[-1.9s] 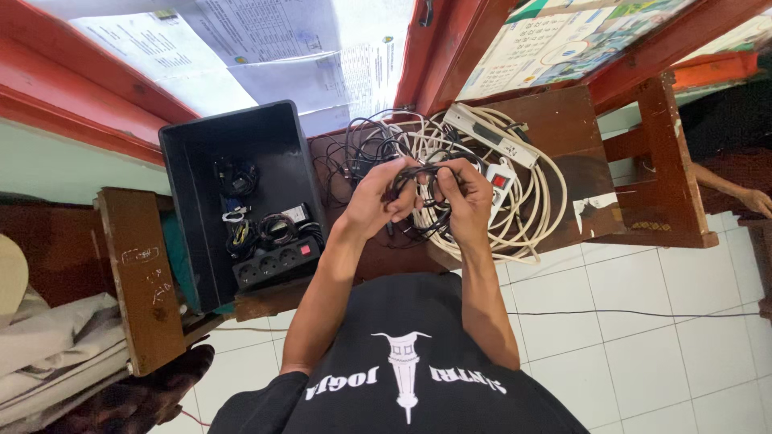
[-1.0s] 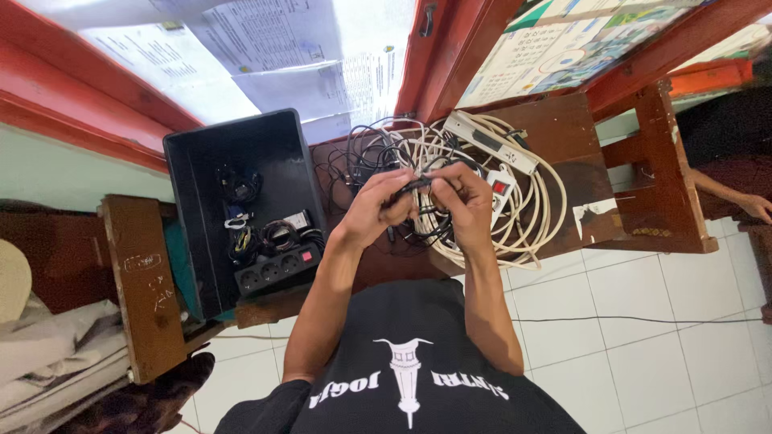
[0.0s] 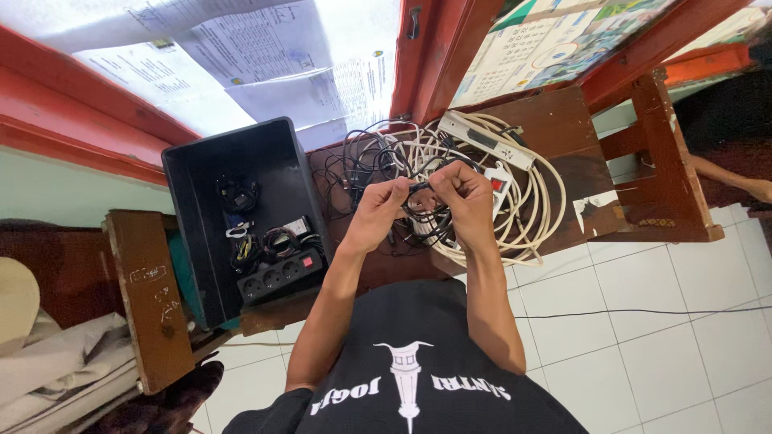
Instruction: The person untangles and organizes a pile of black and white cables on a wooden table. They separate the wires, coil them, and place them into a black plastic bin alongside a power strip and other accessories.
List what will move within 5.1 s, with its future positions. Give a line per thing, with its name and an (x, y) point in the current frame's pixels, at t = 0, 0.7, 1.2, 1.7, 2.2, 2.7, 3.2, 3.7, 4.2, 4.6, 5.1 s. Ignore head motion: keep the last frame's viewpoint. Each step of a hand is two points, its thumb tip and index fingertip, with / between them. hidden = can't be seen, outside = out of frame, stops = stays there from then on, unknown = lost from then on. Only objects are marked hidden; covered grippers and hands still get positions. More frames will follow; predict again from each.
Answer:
thin black coiled cable: (425, 205) (427, 204) (425, 204) (422, 202) (403, 180) (406, 179) (407, 179) (405, 178) (396, 173) (394, 176) (388, 176)
left hand: (404, 182)/(427, 195) (406, 182)/(416, 190) (402, 179)/(412, 184) (397, 177)/(407, 178) (367, 164)/(378, 160) (374, 163)/(382, 162) (378, 161)/(384, 164) (377, 164)/(383, 165) (365, 164)/(369, 165) (354, 157)/(363, 160) (348, 157)/(356, 161)
right hand: (434, 178)/(435, 185) (439, 171)/(441, 178) (444, 169)/(445, 177) (441, 171)/(438, 178) (411, 182)/(402, 176) (418, 187)/(415, 180) (416, 187)/(427, 166) (410, 182)/(419, 167) (446, 175)/(451, 173) (455, 187)/(453, 193) (420, 202)/(408, 199)

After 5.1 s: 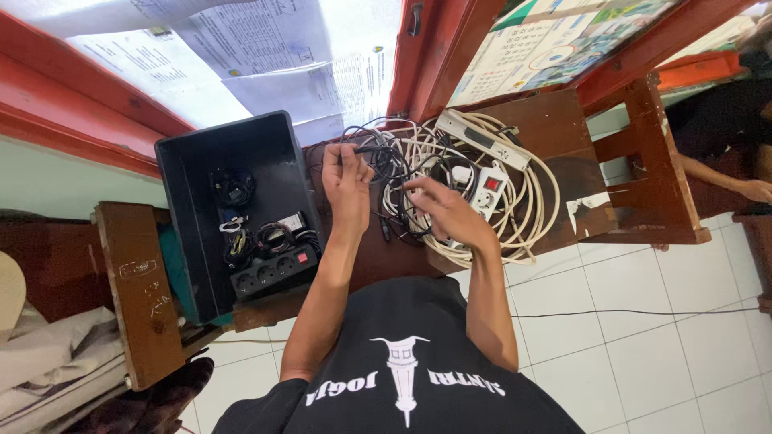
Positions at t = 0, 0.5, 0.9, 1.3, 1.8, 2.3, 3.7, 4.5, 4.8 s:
left hand: (346, 149)/(354, 153) (354, 152)/(363, 156) (380, 154)/(377, 156) (390, 158)/(386, 159) (379, 151)/(379, 153) (388, 158)/(381, 154) (342, 141)/(348, 144) (356, 143)/(362, 147) (360, 145)/(369, 149)
right hand: (417, 196)/(405, 193) (402, 204)/(384, 208) (416, 171)/(415, 166) (396, 196)/(399, 195) (429, 241)/(428, 239) (400, 191)/(400, 198) (422, 243)/(430, 237) (435, 221)/(440, 232) (421, 174)/(423, 185)

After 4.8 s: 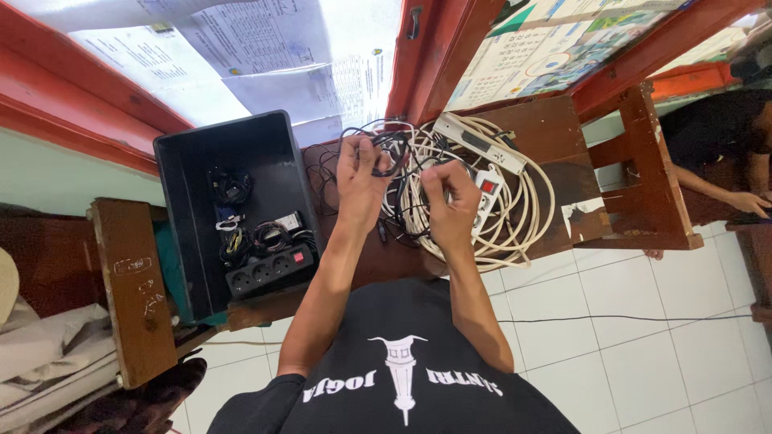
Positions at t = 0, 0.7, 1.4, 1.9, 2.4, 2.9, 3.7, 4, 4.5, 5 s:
thin black coiled cable: (391, 157) (410, 180) (421, 172) (423, 172) (417, 172) (410, 173) (407, 172) (407, 171) (411, 171) (417, 175)
left hand: (363, 143)/(371, 148) (387, 180)/(404, 185) (407, 177)/(402, 177) (400, 189)/(415, 187) (390, 173)/(406, 169) (383, 163)/(399, 161) (376, 158)/(398, 163) (379, 157)/(398, 163) (380, 160)/(405, 164) (388, 177)/(407, 166)
right hand: (424, 173)/(425, 184) (427, 167)/(427, 168) (442, 161)/(440, 167) (445, 161)/(442, 161) (429, 164)/(430, 141) (426, 166)/(431, 146) (403, 202)/(423, 148) (399, 203)/(425, 144) (401, 197)/(433, 149) (414, 199)/(438, 152)

